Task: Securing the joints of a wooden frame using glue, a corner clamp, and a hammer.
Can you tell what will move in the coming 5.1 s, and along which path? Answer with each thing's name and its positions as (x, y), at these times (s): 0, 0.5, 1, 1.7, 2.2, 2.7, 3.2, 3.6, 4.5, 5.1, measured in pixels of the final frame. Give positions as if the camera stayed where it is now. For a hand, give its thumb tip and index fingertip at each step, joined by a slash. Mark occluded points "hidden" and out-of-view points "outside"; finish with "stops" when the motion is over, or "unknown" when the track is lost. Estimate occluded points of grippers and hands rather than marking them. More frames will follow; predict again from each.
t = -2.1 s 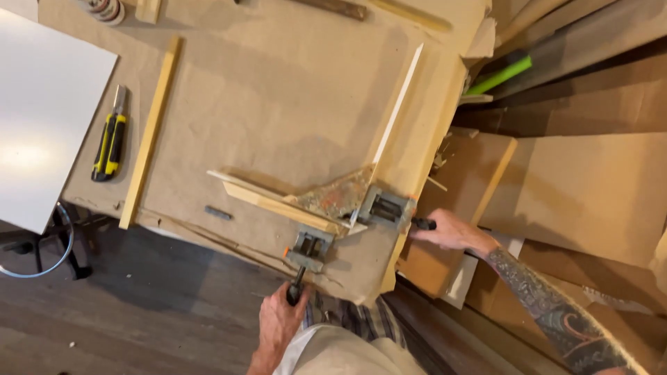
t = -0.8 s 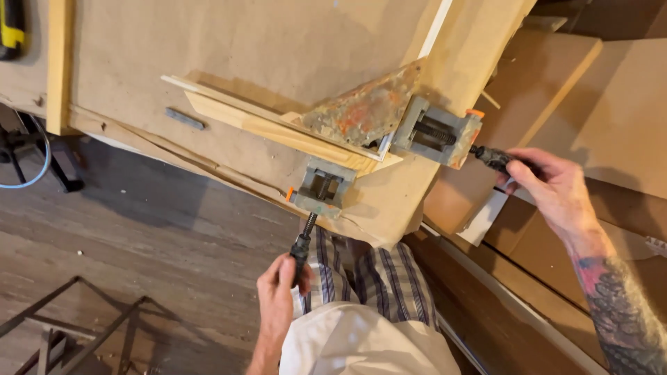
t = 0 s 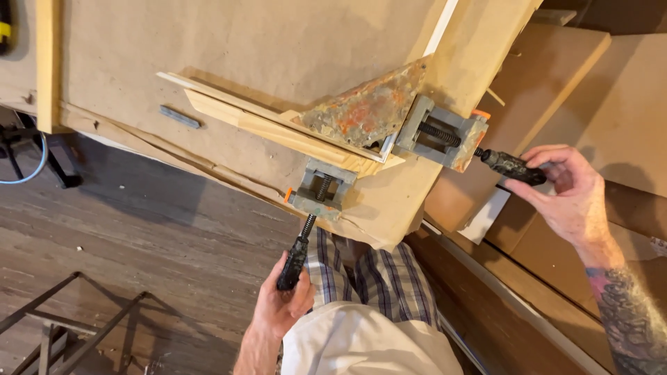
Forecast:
gold L-shaped frame half: (400, 125) (400, 125) (400, 125) (403, 108) (381, 20) hidden hidden hidden hidden hidden
paint-stained triangular block: (367, 109) (367, 109) (367, 109) (302, 15) (289, 15) stops
left hand: (287, 256)/(303, 285) (277, 250)/(298, 282) (350, 164)/(320, 102) (310, 80)/outside (302, 118)/(309, 46) unknown
right hand: (511, 190)/(532, 166) (510, 187)/(524, 162) (560, 196)/(573, 174) (466, 59)/(418, 52) outside outside/(664, 127) unknown

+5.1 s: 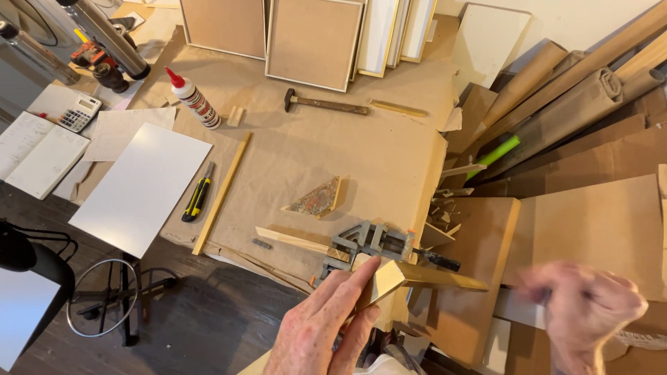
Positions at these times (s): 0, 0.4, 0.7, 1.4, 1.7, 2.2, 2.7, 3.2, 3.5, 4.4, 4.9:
gold L-shaped frame half: (393, 276) (396, 277) (396, 278) (398, 281) (400, 296) (400, 294) (397, 291) (388, 287) (373, 281) (232, 214) (248, 198)
left hand: (373, 307)/(377, 256) (375, 308)/(382, 257) (380, 305)/(386, 257) (382, 309)/(389, 261) (387, 321)/(392, 273) (386, 318)/(385, 278) (381, 316)/(379, 275) (364, 312)/(361, 278) (356, 315)/(353, 284) (224, 283)/(212, 276) (232, 269)/(220, 264)
right hand: (556, 265)/(541, 281) (431, 301)/(427, 245) (407, 291)/(408, 260) (500, 247)/(504, 248) (531, 299)/(479, 274) (405, 306)/(411, 283) (406, 317)/(469, 331) (382, 311)/(430, 264) (363, 283)/(412, 277) (449, 293)/(447, 278) (432, 337)/(434, 321)

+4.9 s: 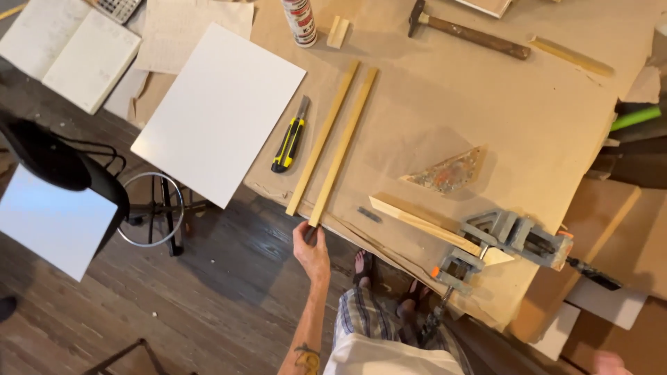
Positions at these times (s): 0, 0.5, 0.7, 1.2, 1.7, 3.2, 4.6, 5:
yellow and black utility knife: (290, 141) (292, 127) (325, 151) (570, 339) (530, 299) (528, 306) (603, 371) (535, 334)
pale mitered wood strip: (425, 225) (425, 225) (425, 225) (425, 225) (414, 220) (411, 218) (411, 212) (411, 212)
left hand: (320, 229)/(306, 222) (286, 153)/(281, 147) (326, 176)/(316, 160) (526, 337)/(534, 302) (453, 260)/(462, 243) (454, 262)/(460, 244) (531, 344)/(516, 349) (342, 275)/(347, 294)
right hand: (569, 359)/(568, 338) outside/(576, 368) (561, 357)/(546, 324) (534, 311)/(551, 299) (508, 270)/(512, 261) (503, 284)/(507, 269) (552, 352)/(549, 336) (505, 322)/(501, 305)

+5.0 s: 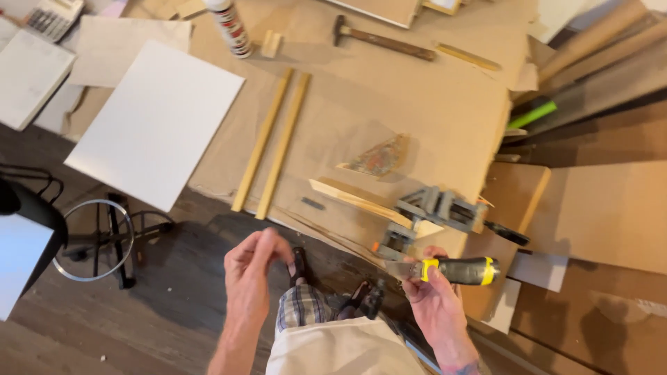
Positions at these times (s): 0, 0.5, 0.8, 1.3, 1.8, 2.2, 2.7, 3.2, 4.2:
gold L-shaped frame half: (263, 141) (263, 141) (263, 141) (268, 131) (223, 176) (41, 246) (73, 278) (75, 299) (63, 311)
yellow and black utility knife: (453, 271) (260, 200) (225, 163) (209, 138) stops
white glue bottle with red nozzle: (229, 25) (229, 25) (229, 25) (229, 25) (229, 25) (230, 16) outside outside outside
left hand: (279, 235)/(286, 253) (171, 274)/(181, 303) (170, 285)/(182, 296) (261, 157)/(251, 141) (235, 173)/(230, 147) (93, 236)/(96, 216) (158, 214)/(141, 221) (178, 242)/(159, 246) (174, 250)/(156, 252)
right hand: (431, 267)/(428, 255) (227, 216)/(222, 207) (233, 156)/(218, 147) (245, 136)/(248, 120) (293, 29)/(284, 43) (256, 14)/(215, 25) outside outside outside

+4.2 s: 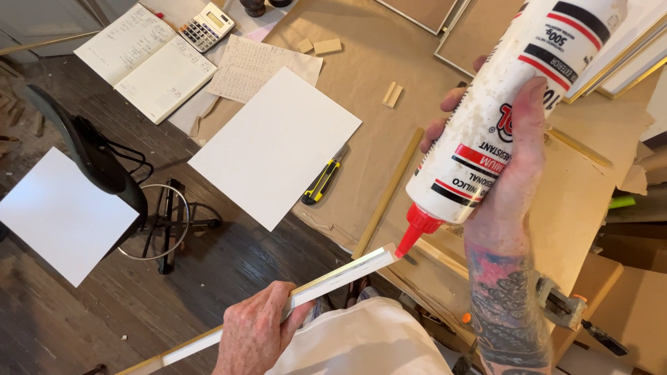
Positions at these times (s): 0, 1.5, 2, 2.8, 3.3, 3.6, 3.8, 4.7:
gold L-shaped frame half: (203, 341) (203, 357) (164, 305) (217, 299) (236, 286) (235, 248) (267, 254) (245, 292)
white glue bottle with red nozzle: (508, 112) (517, 135) (496, 146) (444, 190) (483, 194) (483, 194) (483, 194) (509, 142)
left hand: (308, 302)/(290, 299) (311, 318)/(290, 317) (255, 324)/(261, 312) (30, 366)/outside outside/(15, 347) (137, 242)/(97, 208) (378, 252)/(347, 177) (347, 253)/(350, 224)
right hand: (539, 90)/(478, 68) (565, 109)/(499, 75) (530, 109)/(492, 105) (447, 188)/(426, 183) (373, 228)/(378, 205) (395, 182)/(422, 159) (372, 229)/(385, 195) (512, 138)/(503, 119)

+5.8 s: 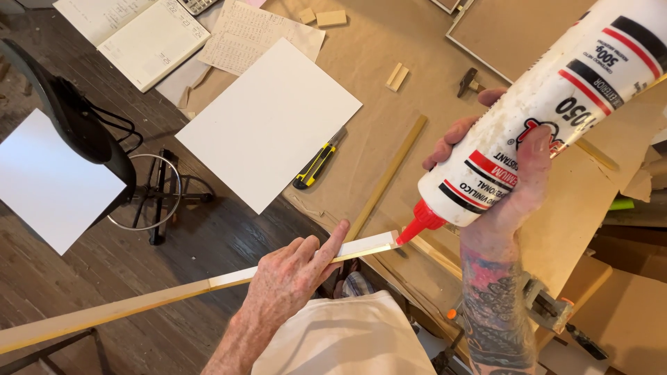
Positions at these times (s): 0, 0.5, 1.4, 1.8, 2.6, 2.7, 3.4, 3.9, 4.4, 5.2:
gold L-shaped frame half: (211, 284) (210, 285) (191, 303) (177, 315) (170, 294) (171, 296) (167, 316) (165, 323) stops
white glue bottle with red nozzle: (537, 120) (537, 124) (423, 72) (387, 63) (366, 59) stops
left hand: (335, 254)/(343, 225) (333, 255)/(341, 226) (315, 266)/(315, 231) (301, 267)/(298, 234) (310, 270)/(313, 232) (312, 273)/(315, 236) (316, 291)/(316, 253) (316, 297)/(318, 259) stops
right hand: (542, 136)/(486, 103) (539, 142)/(483, 109) (422, 93)/(420, 69) (372, 71)/(377, 70) (404, 266)/(369, 234) (409, 273)/(371, 243) (423, 314)/(382, 271) (426, 323)/(383, 277) outside/(390, 309) outside/(385, 299)

